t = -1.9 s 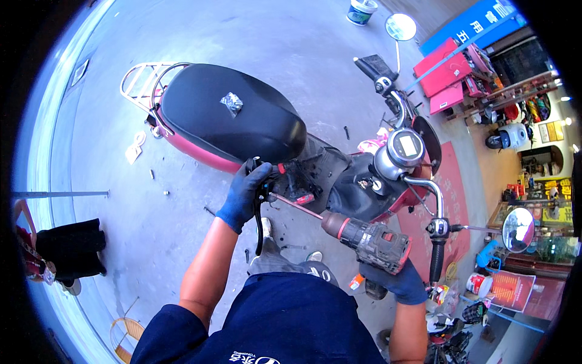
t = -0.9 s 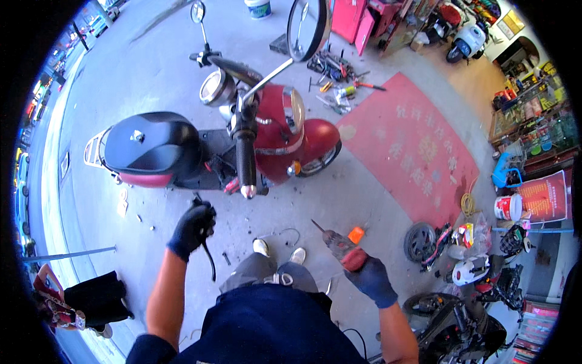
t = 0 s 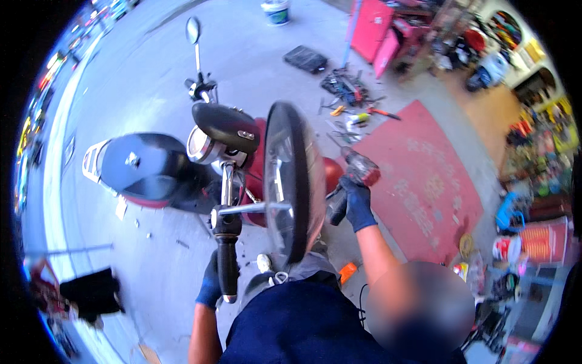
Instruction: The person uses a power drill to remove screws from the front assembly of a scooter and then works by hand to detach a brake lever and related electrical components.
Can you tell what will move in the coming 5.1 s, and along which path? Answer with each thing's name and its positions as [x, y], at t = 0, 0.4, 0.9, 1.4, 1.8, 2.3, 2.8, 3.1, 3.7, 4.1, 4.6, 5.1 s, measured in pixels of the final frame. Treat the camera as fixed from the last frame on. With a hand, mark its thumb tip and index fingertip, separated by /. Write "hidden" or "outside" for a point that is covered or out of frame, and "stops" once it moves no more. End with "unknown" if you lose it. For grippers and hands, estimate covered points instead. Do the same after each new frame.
red and black cordless drill: [358, 169] [337, 165] [317, 168] [318, 166] [317, 133] [270, 153] [282, 155] [312, 151] [350, 223] [340, 228] [327, 219] [327, 219]
black brake lever assembly: [243, 244] [267, 228] [266, 227] [267, 227] [267, 224] [263, 218] [260, 219] [255, 237] [272, 262] [278, 269] [261, 257] [249, 252]
left hand: [237, 268]/[231, 253] [283, 227]/[259, 203] [284, 227]/[265, 208] [283, 225]/[265, 210] [285, 227]/[268, 208] [281, 222]/[268, 203] [277, 217]/[264, 203] [272, 234]/[261, 224] [285, 269]/[273, 254] [288, 272]/[277, 265] [261, 247]/[260, 248] [241, 239]/[244, 236]
right hand: [342, 179]/[342, 180] [332, 184]/[335, 175] [314, 187]/[323, 176] [313, 183]/[322, 175] [328, 162]/[330, 140] [301, 178]/[290, 151] [289, 180]/[292, 153] [317, 172]/[323, 151] [350, 221]/[343, 221] [341, 237]/[339, 240] [302, 218]/[303, 214] [283, 209]/[285, 199]

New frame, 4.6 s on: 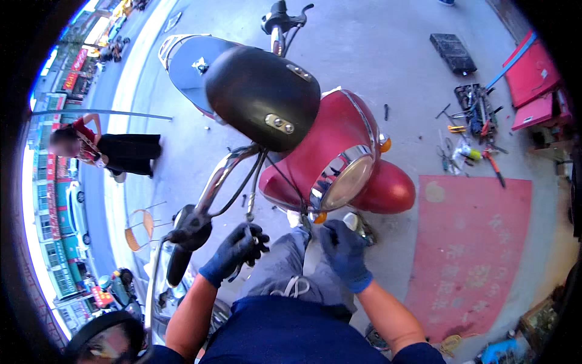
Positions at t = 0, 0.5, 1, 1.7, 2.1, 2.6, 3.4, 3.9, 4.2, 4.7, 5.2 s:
black brake lever assembly: [250, 244] [245, 230] [277, 219] [281, 233] [285, 230] [286, 234] [282, 236] [273, 223] [267, 221] stops
thin black cable with brake switch: [307, 225] [308, 205] [286, 231] [274, 236] [273, 236] [280, 235] [282, 232] [279, 222] [275, 224] [275, 229] [283, 226]
left hand: [253, 239]/[260, 231] [243, 215]/[253, 210] [251, 182]/[289, 197] [262, 190]/[295, 204] [273, 190]/[305, 201] [274, 191]/[299, 199] [260, 197]/[288, 213] [263, 211]/[280, 195] [284, 239]/[277, 206] [275, 234]/[273, 207] [273, 232]/[272, 205]
right hand: [324, 232]/[329, 229] [313, 209]/[321, 201] [310, 229]/[305, 213] [290, 236]/[293, 217] [290, 243]/[291, 215] [299, 248]/[297, 226] [297, 250]/[296, 229] [298, 242]/[292, 225] [296, 239]/[292, 223] [294, 241]/[294, 229] [293, 234]/[299, 222]

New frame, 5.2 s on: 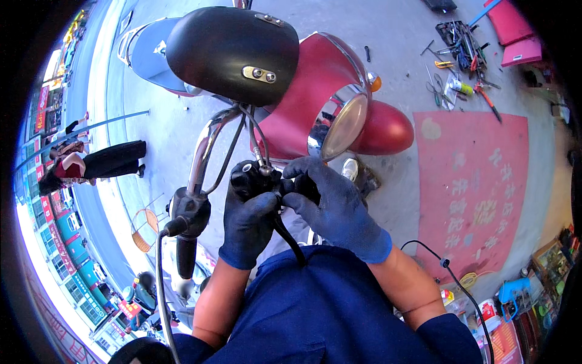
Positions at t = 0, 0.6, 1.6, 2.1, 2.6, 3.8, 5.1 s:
red and black cordless drill: [368, 181] [368, 181] [469, 242] [426, 250] [426, 243] [426, 218] [420, 214]
black brake lever assembly: [262, 185] hidden [271, 171] [272, 169] [271, 179] [267, 177] [261, 180]
thin black cable with brake switch: [281, 189] hidden [288, 172] [288, 179] [290, 187] [285, 188] [279, 191]
left hand: [273, 198]/[265, 170] [234, 190]/[225, 171] [264, 173]/[280, 143] [264, 171]/[278, 142] [273, 182]/[288, 151] [264, 182]/[278, 151] [260, 181]/[271, 157]
right hand: [293, 195]/[297, 181] [370, 202]/[370, 203] [444, 267]/[457, 247] [405, 289]/[422, 251] [410, 283]/[424, 248] [415, 260]/[419, 231] [413, 251]/[416, 228]

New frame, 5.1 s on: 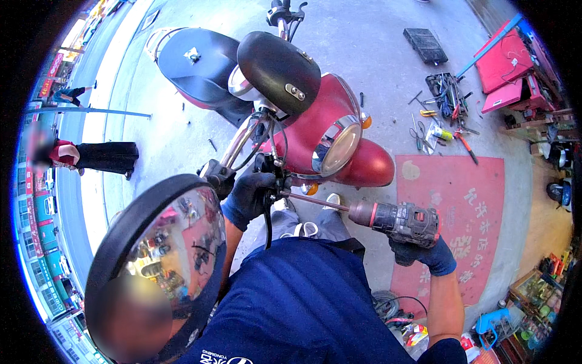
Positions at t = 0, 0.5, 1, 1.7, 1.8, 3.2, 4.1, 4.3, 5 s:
red and black cordless drill: [400, 221] [403, 217] [400, 214] [403, 193] [403, 192] [412, 189] [401, 201] [404, 211] [411, 211]
black brake lever assembly: [270, 178] [269, 178] [269, 182] [275, 178] [275, 177] [270, 161] [264, 162] [262, 163] [273, 175]
left hand: [271, 177]/[280, 162] [270, 179]/[277, 163] [273, 181]/[276, 167] [281, 179]/[285, 166] [282, 179]/[285, 165] [286, 189]/[291, 171] [277, 182]/[283, 166] [273, 183]/[279, 169] [271, 173]/[278, 157]
right hand: [395, 250]/[397, 230] [401, 246]/[400, 222] [392, 244]/[388, 226] [408, 219]/[396, 214] [409, 217]/[397, 213] [412, 220]/[403, 209] [396, 232]/[388, 226] [392, 241]/[390, 223] [404, 236]/[404, 217]

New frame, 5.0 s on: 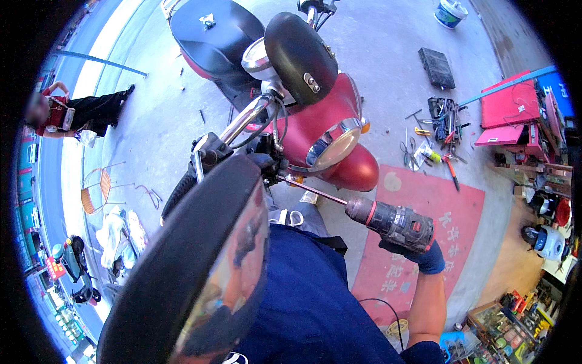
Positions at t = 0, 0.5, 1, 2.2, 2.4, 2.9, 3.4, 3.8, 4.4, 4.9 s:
red and black cordless drill: [395, 223] [395, 220] [395, 219] [392, 230] [393, 231] [393, 230] [408, 237] [367, 251] [330, 221] [328, 213]
black brake lever assembly: [269, 160] [266, 159] [264, 160] [266, 159] [267, 158] [266, 157] [265, 160] [261, 169] [237, 188] [272, 180]
left hand: [268, 158]/[277, 143] [258, 154]/[265, 141] [269, 159]/[278, 146] [271, 156]/[277, 141] [271, 156]/[278, 142] [271, 155]/[278, 144] [276, 178]/[278, 144] [274, 190]/[262, 138] [234, 170]/[232, 166] [269, 173]/[271, 167]
right hand: [383, 245]/[387, 228] [383, 241]/[388, 219] [384, 242]/[389, 218] [388, 241]/[390, 216] [391, 242]/[390, 214] [396, 232]/[395, 208] [412, 237]/[417, 221] [368, 259]/[374, 254] [331, 220]/[334, 219] [314, 205]/[314, 203]

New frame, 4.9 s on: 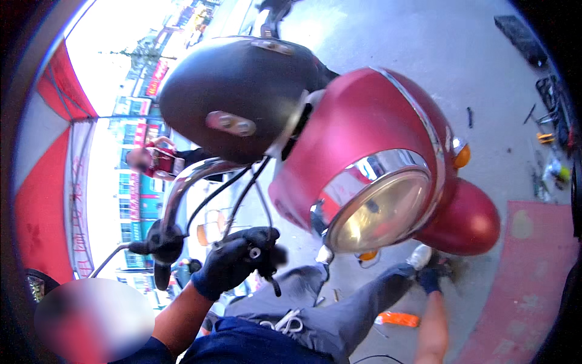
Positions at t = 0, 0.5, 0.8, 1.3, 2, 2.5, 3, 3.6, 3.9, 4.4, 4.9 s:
black brake lever assembly: [264, 259] [313, 262] [354, 270] [253, 239] [235, 256] [267, 310] [333, 291] hidden hidden hidden [197, 182]
small clear plastic bag of parts: [239, 83] [239, 83] [239, 83] [239, 83] [239, 83] [239, 83] [252, 81] [150, 181] [151, 185] [171, 166] [162, 162]
left hand: [253, 253]/[271, 243] [278, 256]/[300, 237] [269, 211]/[284, 203] [290, 209]/[311, 210] [245, 206]/[265, 209] [286, 198]/[293, 200] [268, 77]/[270, 79] [176, 181]/[183, 175] [171, 186]/[178, 183] [199, 162]/[195, 156] [190, 158]/[196, 150]
right hand: [414, 264]/[416, 260] [310, 242]/[310, 234] [367, 219]/[359, 226] [235, 188]/[257, 195] [222, 221]/[250, 227] [255, 304]/[295, 277] [344, 319]/[343, 291] [174, 170]/[178, 166] [172, 178]/[176, 177] [196, 141]/[206, 148] [193, 177]/[201, 169]

